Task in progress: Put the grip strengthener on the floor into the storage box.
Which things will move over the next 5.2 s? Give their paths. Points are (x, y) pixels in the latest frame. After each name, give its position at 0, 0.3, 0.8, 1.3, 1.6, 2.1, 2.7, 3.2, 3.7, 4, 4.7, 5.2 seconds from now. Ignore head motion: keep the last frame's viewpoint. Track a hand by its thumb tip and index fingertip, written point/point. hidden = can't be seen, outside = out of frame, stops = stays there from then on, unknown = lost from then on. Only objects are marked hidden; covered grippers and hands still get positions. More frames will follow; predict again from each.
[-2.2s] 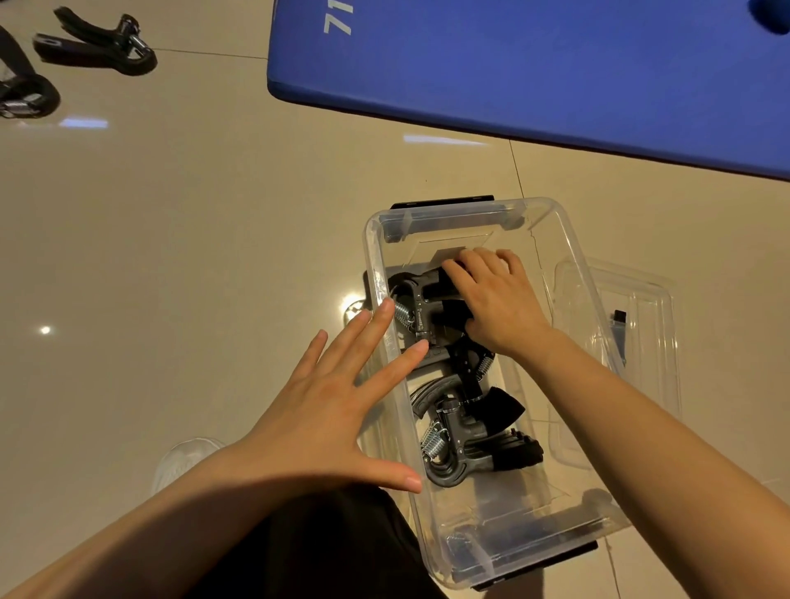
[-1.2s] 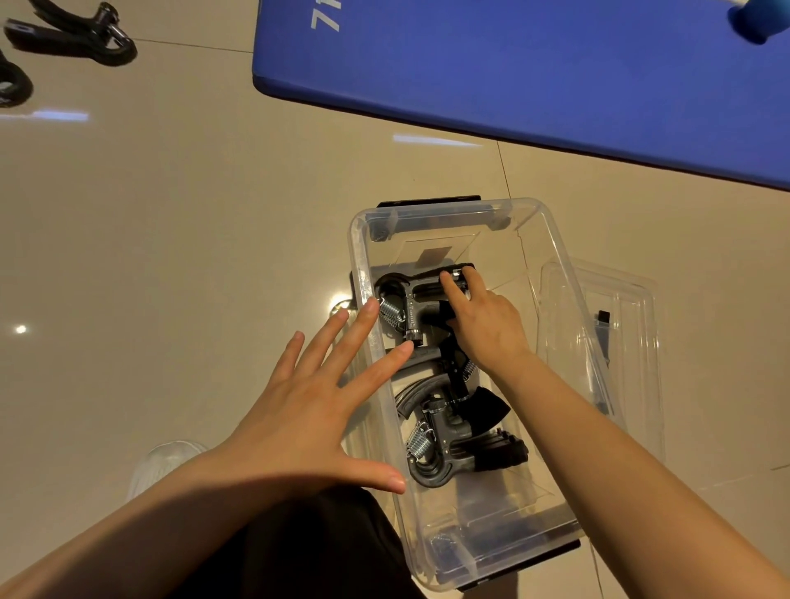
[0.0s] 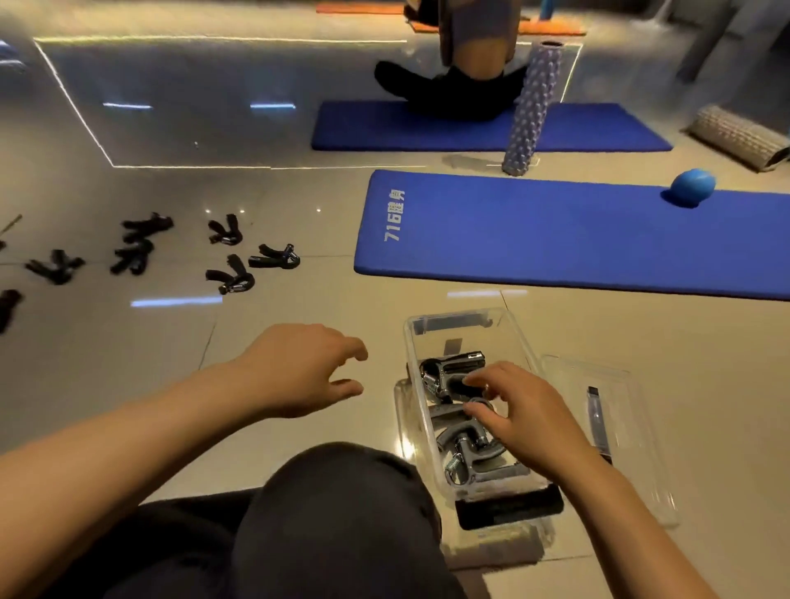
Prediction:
left hand: (373, 376)/(378, 339) (194, 373)/(195, 339) outside outside outside outside outside outside outside outside outside outside
right hand: (463, 401)/(458, 375) (425, 381)/(423, 377) outside/(6, 383) (20, 410)/(36, 399) outside outside outside outside outside outside outside outside

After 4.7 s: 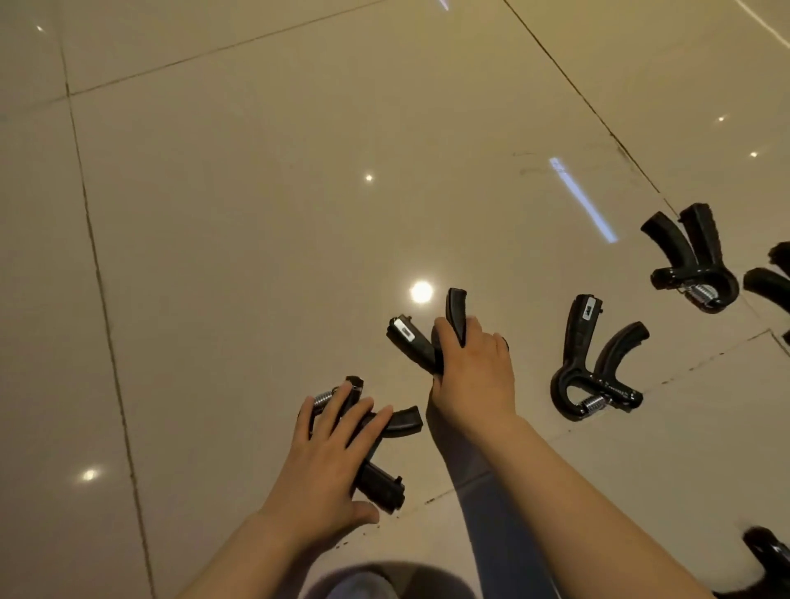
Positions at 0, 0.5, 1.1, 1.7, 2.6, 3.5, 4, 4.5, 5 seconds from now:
black grip strengthener: (360, 438) (352, 437) outside hidden hidden hidden hidden hidden hidden
black grip strengthener: (439, 346) (448, 353) (657, 590) hidden hidden hidden hidden hidden hidden
left hand: (384, 538)/(385, 414) (396, 512)/(413, 409) outside unknown
right hand: (444, 371)/(439, 318) (419, 371)/(444, 295) (555, 575)/(632, 463) unknown

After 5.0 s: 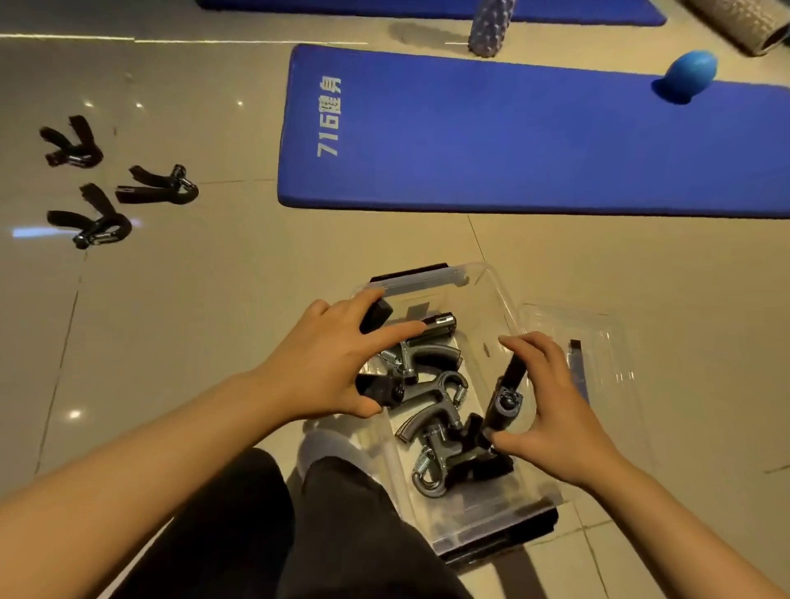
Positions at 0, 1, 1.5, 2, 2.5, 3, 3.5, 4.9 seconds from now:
black grip strengthener: (373, 361) (357, 369) (359, 370) (356, 371) (347, 379) (364, 366) stops
black grip strengthener: (504, 398) (440, 376) (414, 354) (419, 358) (427, 400) (436, 414) (435, 429) (447, 445)
left hand: (380, 412)/(421, 319) (400, 414)/(387, 323) (396, 413)/(380, 322) (393, 415)/(378, 321) (377, 425)/(369, 330) (411, 410)/(400, 318) (399, 406)/(399, 320) (396, 413)/(399, 324)
right hand: (487, 434)/(494, 340) (426, 389)/(461, 308) (410, 374)/(409, 311) (437, 388)/(426, 336) (449, 391)/(423, 375) (422, 430)/(432, 356) (407, 435)/(407, 355) (485, 457)/(474, 423)

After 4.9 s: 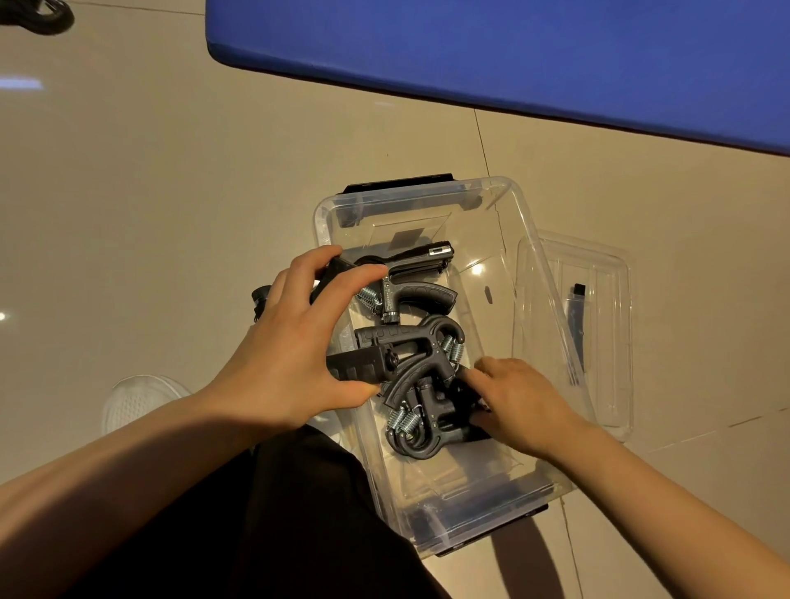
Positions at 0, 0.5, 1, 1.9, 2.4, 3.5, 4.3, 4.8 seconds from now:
black grip strengthener: (336, 324) (335, 324) (336, 322) (332, 327) (333, 327) (333, 348) (348, 337) (346, 340)
black grip strengthener: (430, 405) (427, 407) (424, 407) (425, 407) (427, 407) (450, 399) (455, 397) (455, 395)
left hand: (376, 388)/(390, 267) (379, 390)/(392, 268) (380, 392)/(391, 267) (375, 391)/(383, 271) (375, 393)/(384, 272) (373, 413)/(394, 298) (397, 408)/(410, 280) (393, 409)/(408, 277)
right hand: (473, 422)/(463, 381) (484, 426)/(442, 370) (443, 388)/(440, 348) (415, 382)/(410, 319) (498, 427)/(464, 393) (429, 443)/(418, 438) (437, 442)/(407, 436) (417, 448)/(405, 440)

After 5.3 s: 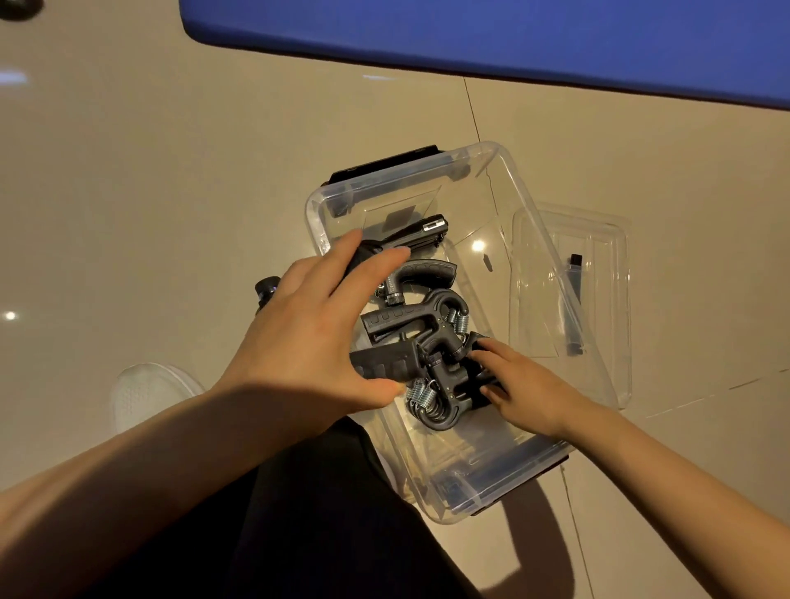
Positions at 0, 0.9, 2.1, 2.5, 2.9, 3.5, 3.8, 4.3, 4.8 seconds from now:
black grip strengthener: (351, 321) (485, 328) (445, 380) (448, 379) (449, 380) (448, 378) (451, 379) stops
left hand: (414, 393)/(424, 240) (421, 376)/(406, 256) (398, 386)/(388, 281) (395, 381)/(382, 287) (395, 380)/(380, 286) (396, 377)/(385, 282) (397, 379)/(387, 284) (396, 394)/(399, 281) (207, 469)/(260, 321)
right hand: (478, 387)/(464, 343) (542, 328)/(536, 309) (495, 391)/(469, 348) (524, 382)/(479, 354) (522, 383)/(480, 352) (511, 402)/(472, 349) (501, 416)/(475, 360) (484, 382)/(474, 336) (629, 444)/(627, 413)

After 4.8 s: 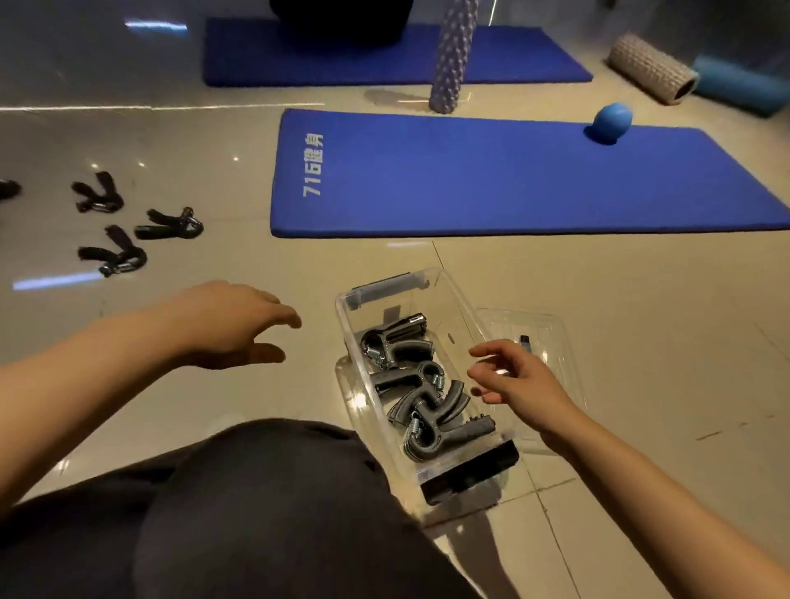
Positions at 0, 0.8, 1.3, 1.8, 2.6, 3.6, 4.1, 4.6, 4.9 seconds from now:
black grip strengthener: (115, 253) (115, 253) (115, 253) (115, 253) (115, 253) (115, 246) (125, 252) (129, 268) (127, 268)
black grip strengthener: (170, 225) (170, 225) (170, 225) (170, 225) (170, 225) (179, 230) (201, 253) (214, 255) (210, 248)
left hand: (294, 351)/(312, 314) outside outside outside (7, 224)/(27, 217) (107, 279)/(108, 252) (108, 274)/(109, 257) (118, 294)/(115, 263) (119, 293)/(111, 264)
right hand: (470, 369)/(467, 356) outside outside outside outside (170, 243)/(151, 228) (182, 263)/(178, 262) (208, 261)/(205, 261) (167, 264)/(170, 255)

